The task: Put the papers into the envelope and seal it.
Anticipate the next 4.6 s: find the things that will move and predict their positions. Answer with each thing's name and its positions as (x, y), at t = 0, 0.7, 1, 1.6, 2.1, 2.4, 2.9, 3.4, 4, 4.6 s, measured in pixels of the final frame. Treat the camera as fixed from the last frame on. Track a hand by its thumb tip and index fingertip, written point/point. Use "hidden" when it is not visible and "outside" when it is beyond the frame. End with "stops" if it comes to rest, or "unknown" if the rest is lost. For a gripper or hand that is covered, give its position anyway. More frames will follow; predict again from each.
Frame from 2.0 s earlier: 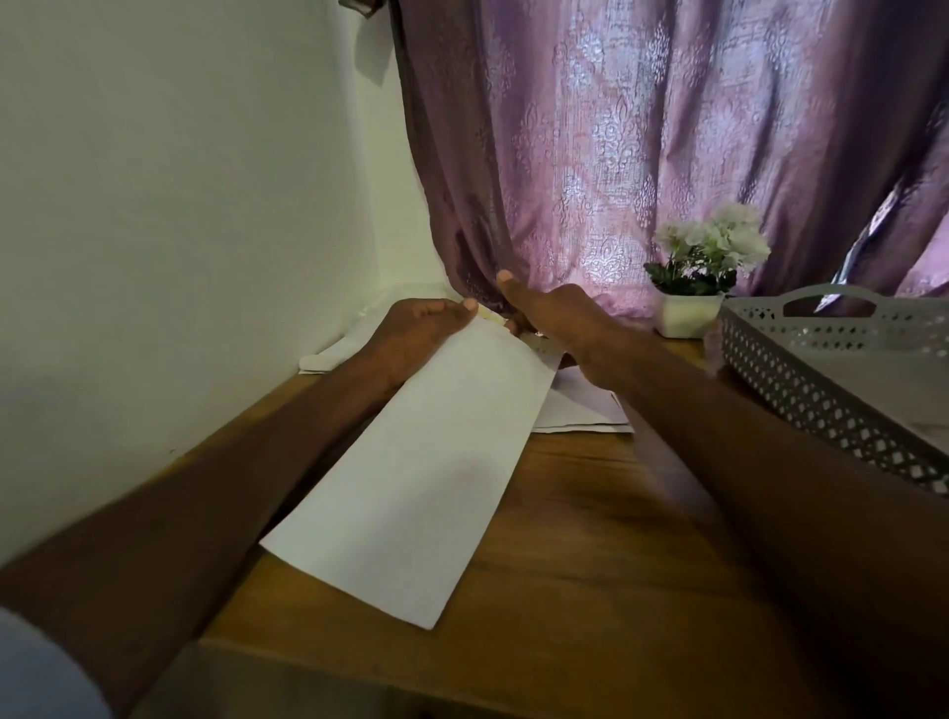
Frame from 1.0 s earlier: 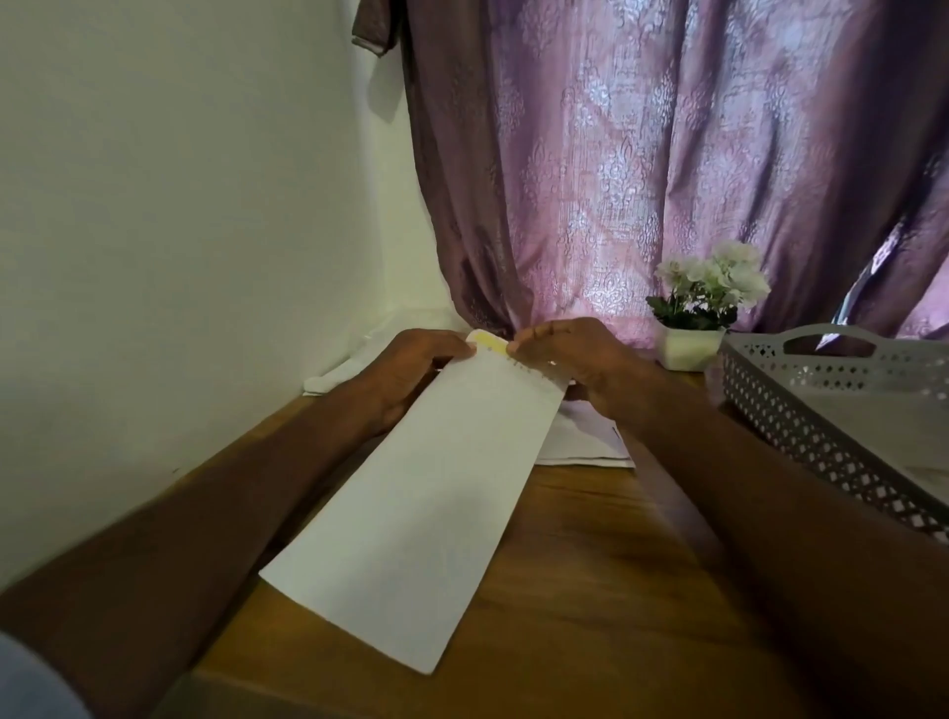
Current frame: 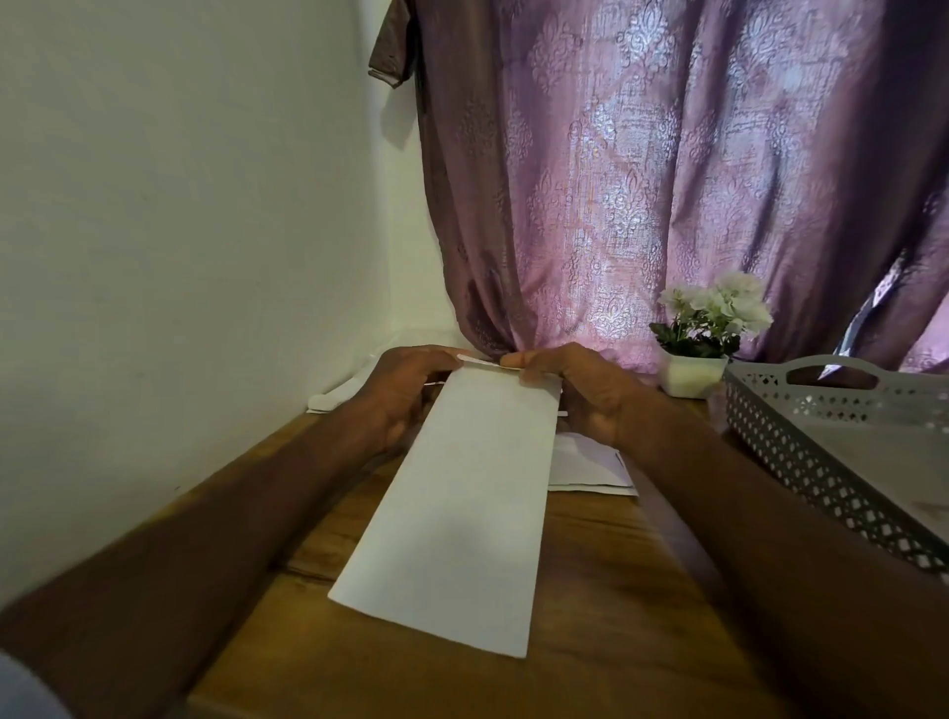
white envelope: (464, 504) (471, 500) (458, 496) (467, 485) (482, 508) (473, 502) (514, 414) (476, 604) (448, 572) (528, 580)
left hand: (458, 358)/(464, 358) (469, 340)/(466, 364) (466, 356)/(458, 367) (467, 346)/(452, 363) (463, 318)/(457, 341) (462, 363)/(462, 368) (409, 329)/(405, 322) (320, 504)/(357, 523) (408, 541)/(409, 490) (436, 560)/(421, 488)
right hand: (518, 377)/(502, 366) (508, 374)/(516, 357) (508, 377)/(518, 363) (511, 367)/(511, 360) (504, 379)/(501, 358) (487, 370)/(484, 362) (582, 399)/(584, 383) (562, 670)/(581, 632) (466, 553)/(474, 501) (606, 589)/(632, 522)

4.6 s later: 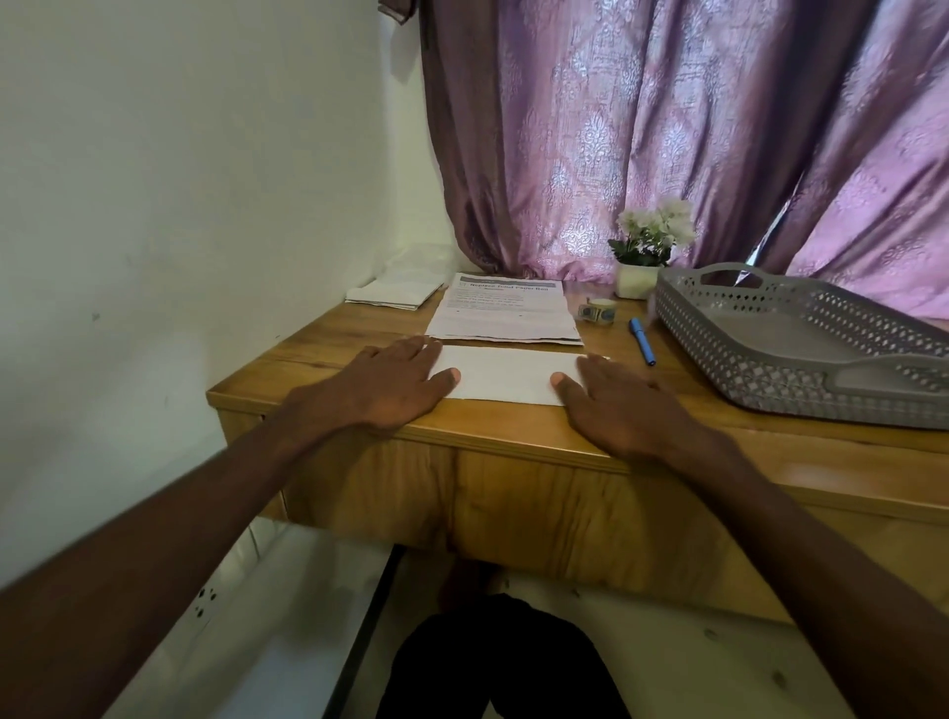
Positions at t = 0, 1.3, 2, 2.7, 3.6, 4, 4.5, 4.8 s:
roll of stamps: (599, 311) hidden (538, 283) hidden hidden hidden hidden hidden
left hand: (456, 370)/(441, 340) (516, 282)/(518, 273) (522, 269)/(525, 265) (520, 269)/(520, 269) (525, 257)/(522, 261) (524, 256)/(518, 258) (527, 258)/(521, 264) (517, 244)/(512, 262)
right hand: (556, 376)/(577, 356) (580, 298)/(590, 281) (532, 288)/(528, 267) (595, 307)/(603, 307) (531, 270)/(534, 267) (531, 263)/(532, 265) (531, 262)/(528, 272) (532, 265)/(527, 272)

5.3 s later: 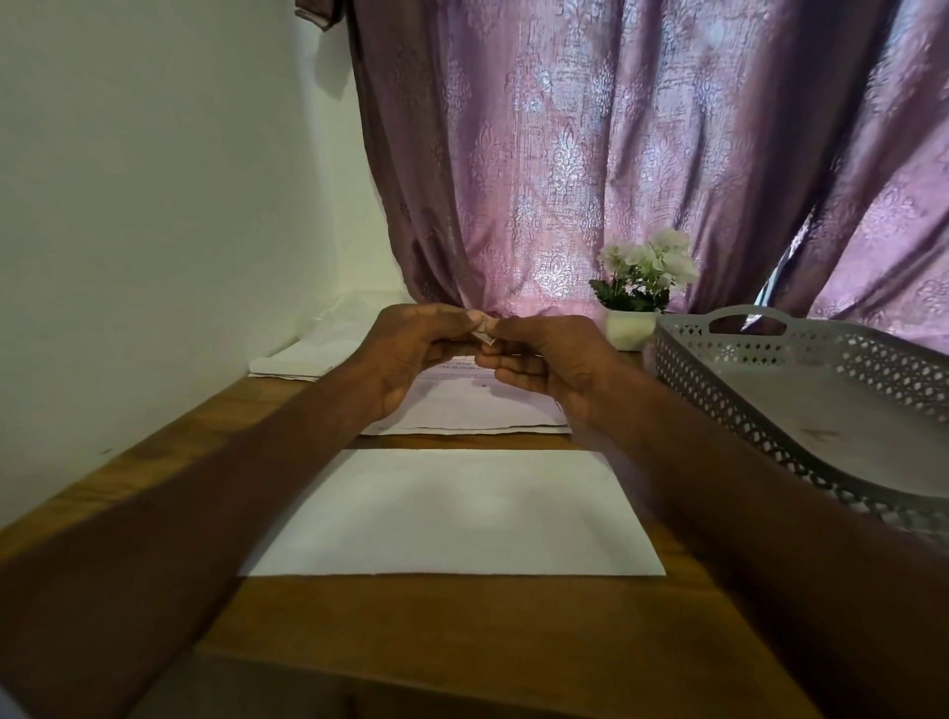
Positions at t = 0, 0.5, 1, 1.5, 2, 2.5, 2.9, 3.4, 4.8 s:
postage stamp: (483, 328) (481, 328) (479, 332) (482, 330) (482, 335) (485, 322) (506, 321) (595, 437) (633, 542)
left hand: (469, 311)/(475, 316) (479, 307)/(468, 318) (471, 315)/(472, 322) (478, 311)/(461, 328) (478, 314)/(477, 323) (475, 309)/(473, 316) (453, 304)/(457, 320) (533, 409)/(535, 387) (585, 488)/(590, 464)
right hand: (490, 323)/(488, 330) (483, 323)/(491, 332) (476, 328)/(479, 332) (483, 328)/(487, 340) (492, 335)/(499, 340) (494, 324)/(501, 322) (514, 320)/(510, 327) (594, 443)/(589, 432) (634, 546)/(627, 536)

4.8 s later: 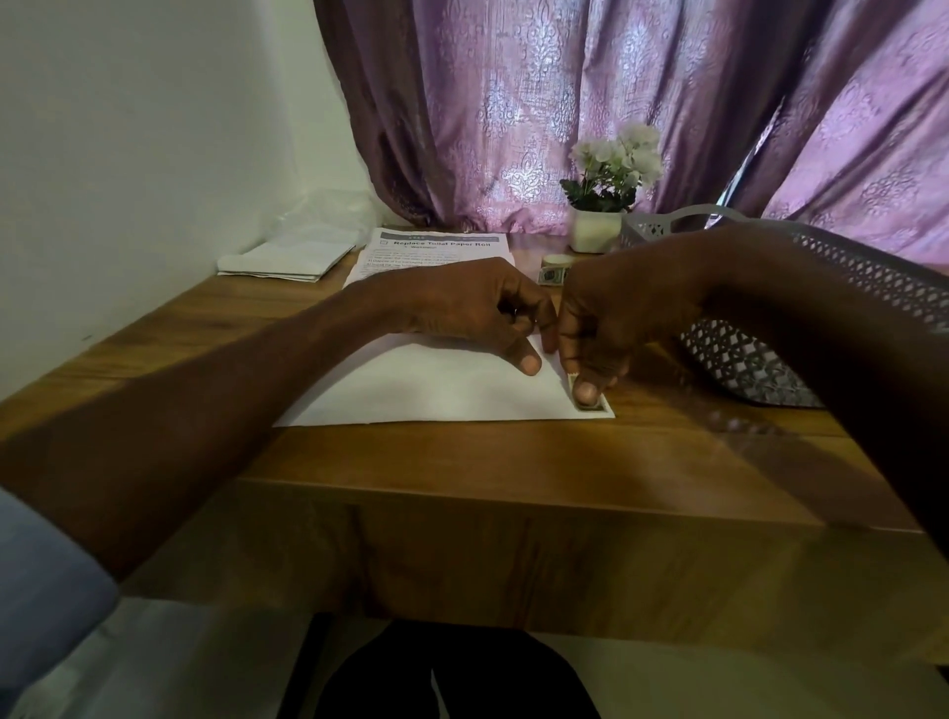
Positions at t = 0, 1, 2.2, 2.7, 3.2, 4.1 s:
left hand: (549, 359)/(554, 341) (585, 367)/(590, 345) (568, 368)/(543, 354) (570, 374)/(545, 355) (572, 370)/(551, 356) (440, 298)/(415, 273)
right hand: (588, 398)/(582, 388) (594, 391)/(558, 363) (585, 371)/(607, 377) (579, 378)/(607, 374) (561, 410)/(601, 387) (572, 346)/(588, 355)

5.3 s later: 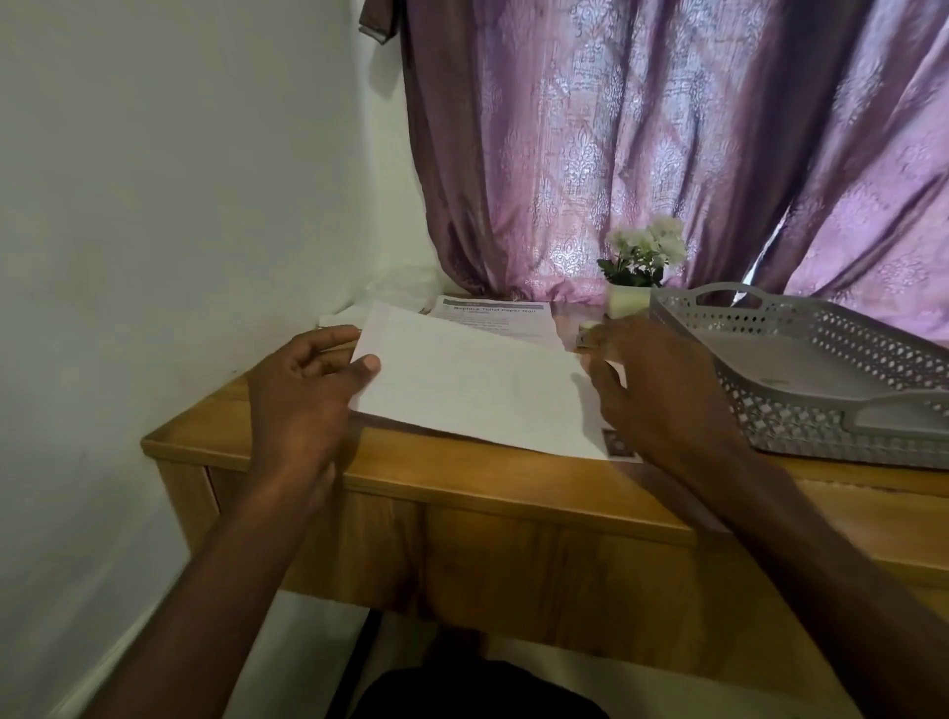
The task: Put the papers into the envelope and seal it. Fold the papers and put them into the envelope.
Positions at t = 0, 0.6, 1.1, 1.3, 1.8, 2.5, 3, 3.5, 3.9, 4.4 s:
white envelope: (489, 385) (600, 214) (799, 280) (803, 332) (777, 379) (746, 366) stops
postage stamp: (618, 443) (689, 329) (816, 379) hidden hidden hidden hidden hidden hidden hidden
printed paper sheet: (497, 319) (497, 319) (497, 319) (497, 319) (497, 319) (497, 319) (497, 319) (497, 319) (474, 318) (488, 283)
left hand: (376, 360)/(356, 330) (466, 186)/(459, 165) (666, 202)/(660, 198) (681, 252)/(671, 253) (676, 302)/(675, 295) (659, 284)/(664, 298) (440, 298)/(428, 292) (464, 325)/(442, 312) (442, 312)/(414, 288) (443, 282)/(451, 282)
right hand: (589, 355)/(589, 337) (656, 192)/(657, 177) (842, 275)/(852, 267) (845, 339)/(860, 333) (797, 388)/(825, 380) (756, 348)/(775, 334) (517, 307)/(520, 316) (492, 340)/(511, 340) (489, 344)/(513, 344) (520, 293)/(545, 277)

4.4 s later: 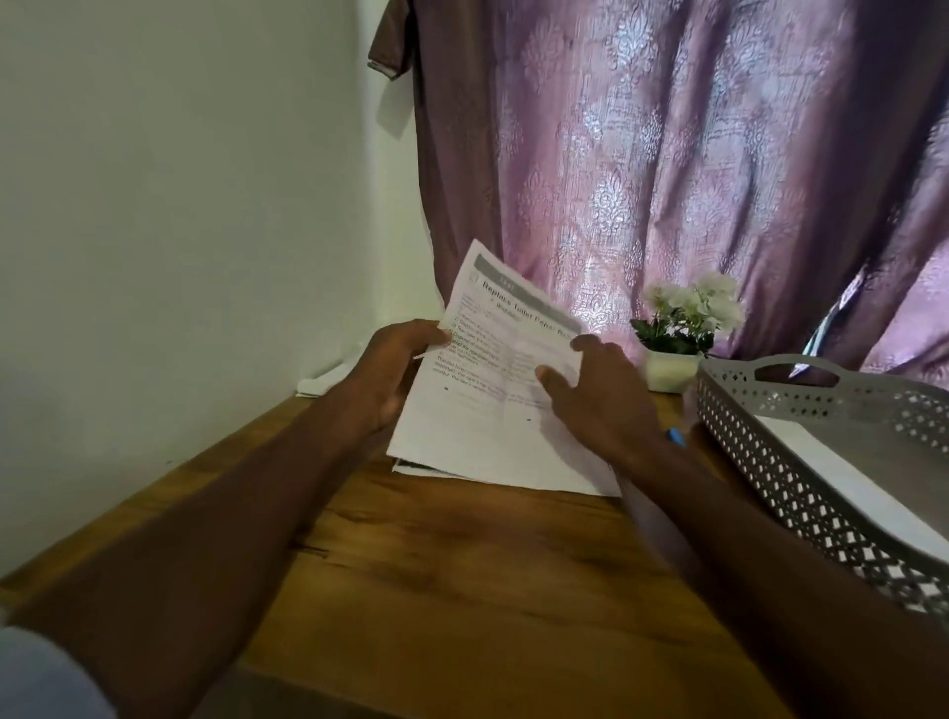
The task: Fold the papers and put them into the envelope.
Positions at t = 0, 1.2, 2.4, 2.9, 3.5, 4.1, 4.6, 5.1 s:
printed paper sheet: (501, 378) (506, 420) (506, 441) (500, 430) (496, 419) (511, 411) (502, 389) (506, 394)
left hand: (447, 348)/(457, 345) (439, 325)/(439, 339) (439, 336)/(441, 348) (426, 299)/(444, 342) (449, 349)/(442, 351) (439, 361)/(442, 351) (379, 321)/(395, 340) (395, 288)/(425, 331)
right hand: (540, 365)/(571, 344) (590, 334)/(595, 354) (598, 346)/(586, 347) (593, 353)/(601, 338) (565, 375)/(572, 366) (587, 362)/(591, 359) stops

